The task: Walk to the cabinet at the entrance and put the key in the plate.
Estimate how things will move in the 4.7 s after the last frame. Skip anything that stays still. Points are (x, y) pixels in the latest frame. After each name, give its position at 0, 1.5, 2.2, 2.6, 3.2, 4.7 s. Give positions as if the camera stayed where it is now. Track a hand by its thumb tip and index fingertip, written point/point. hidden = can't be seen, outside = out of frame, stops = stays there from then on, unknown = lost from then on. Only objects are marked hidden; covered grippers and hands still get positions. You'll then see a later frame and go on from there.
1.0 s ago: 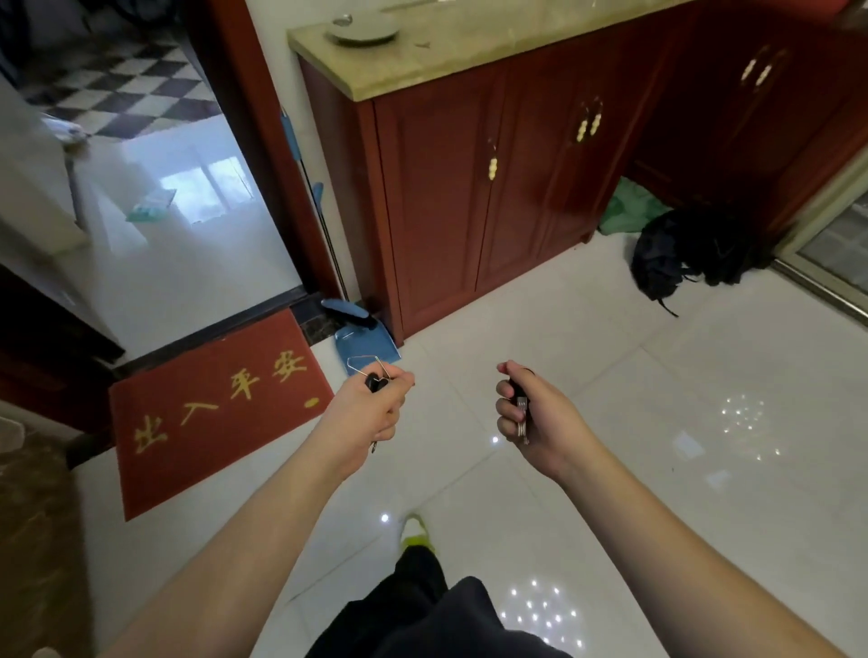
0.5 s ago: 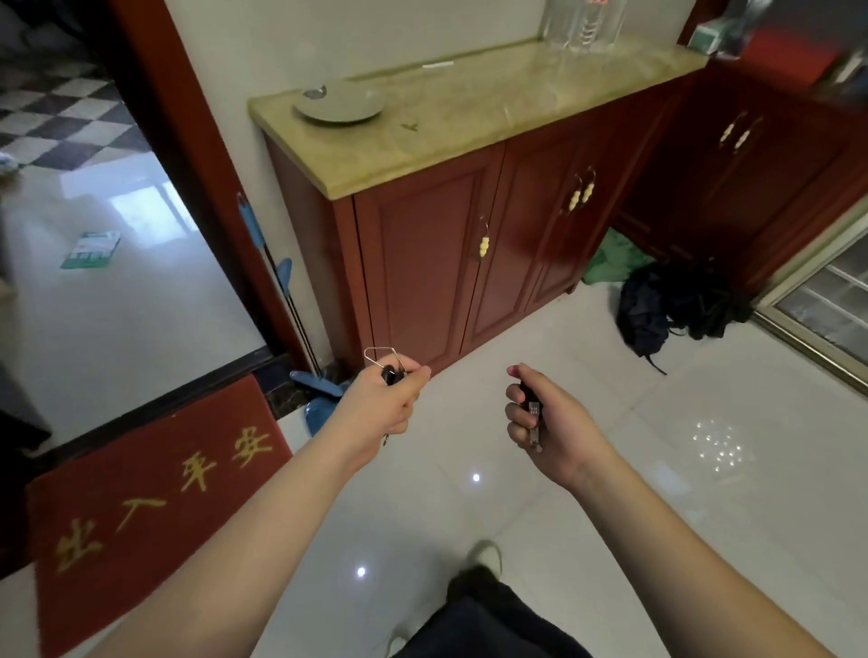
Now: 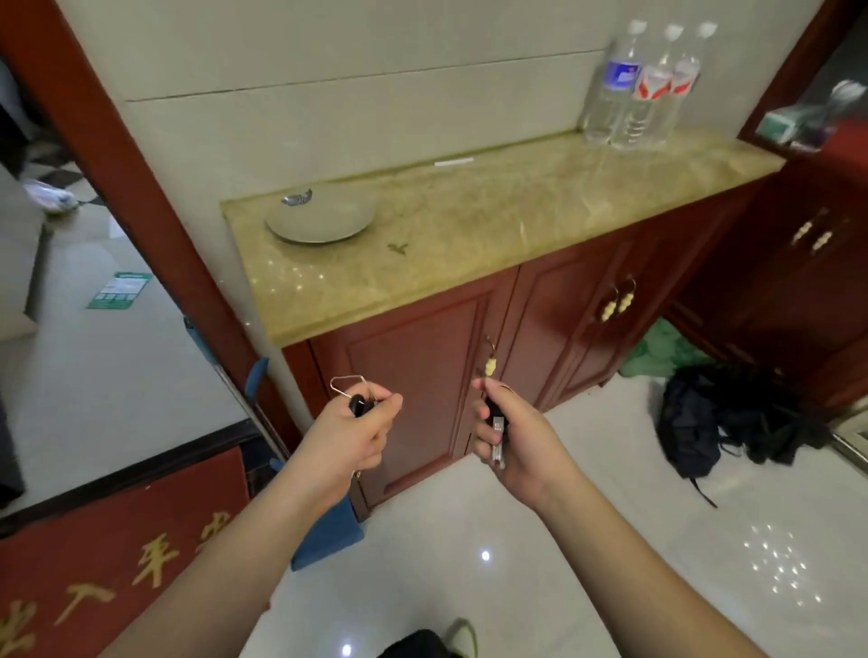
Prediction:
black-headed keys on wire ring: (358, 404) (295, 207) (303, 208) (287, 202) (286, 194) (300, 217)
black-headed keys: (496, 422) (331, 193) (331, 202) (330, 200) (320, 197) hidden
green-headed brass key: hidden (306, 185) (323, 202) (327, 204) hidden (330, 193)
left hand: (400, 399)/(392, 411) (307, 206)/(307, 191) (308, 208)/(307, 189) (291, 197)/(299, 184) (311, 172)/(306, 181) (311, 206)/(305, 204)
right hand: (481, 381)/(471, 387) (315, 197)/(307, 185) (316, 203)/(313, 197) (317, 210)/(317, 201) (309, 201)/(291, 190) (335, 200)/(323, 196)

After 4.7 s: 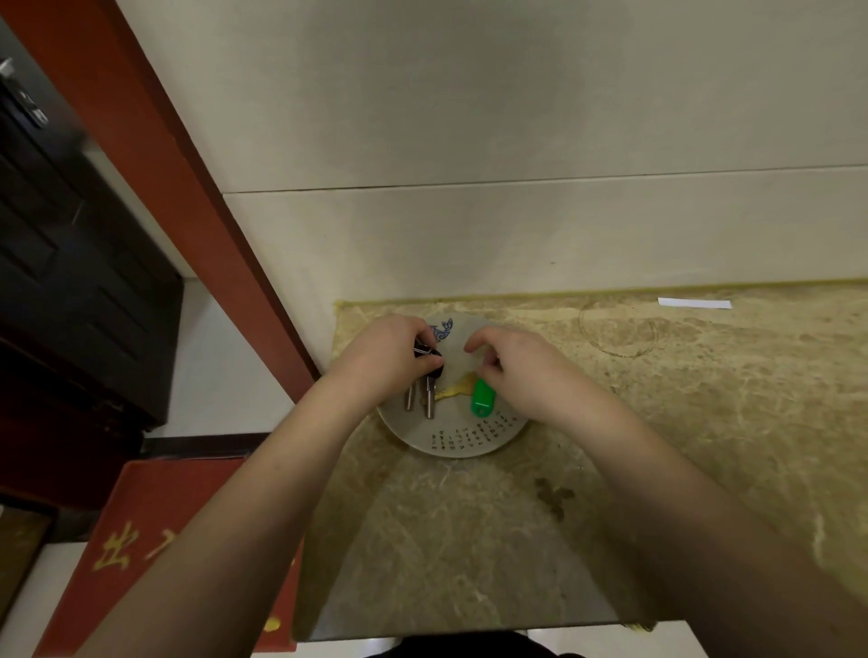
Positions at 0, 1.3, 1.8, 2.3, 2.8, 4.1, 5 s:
black-headed keys on wire ring: (420, 369) (425, 366) (417, 362) (411, 362) (413, 362) (405, 361) (410, 366)
left hand: (441, 357)/(434, 347) (439, 338)/(442, 334) (412, 302)/(419, 308) (419, 327)/(421, 334) (411, 329)/(422, 310) (414, 332)/(423, 317) (416, 357)/(430, 317)
right hand: (478, 361)/(463, 343) (433, 355)/(437, 321) (422, 368)/(432, 331) (412, 353)/(421, 325) (440, 367)/(445, 328) (422, 360)/(429, 336) (431, 359)/(440, 328)

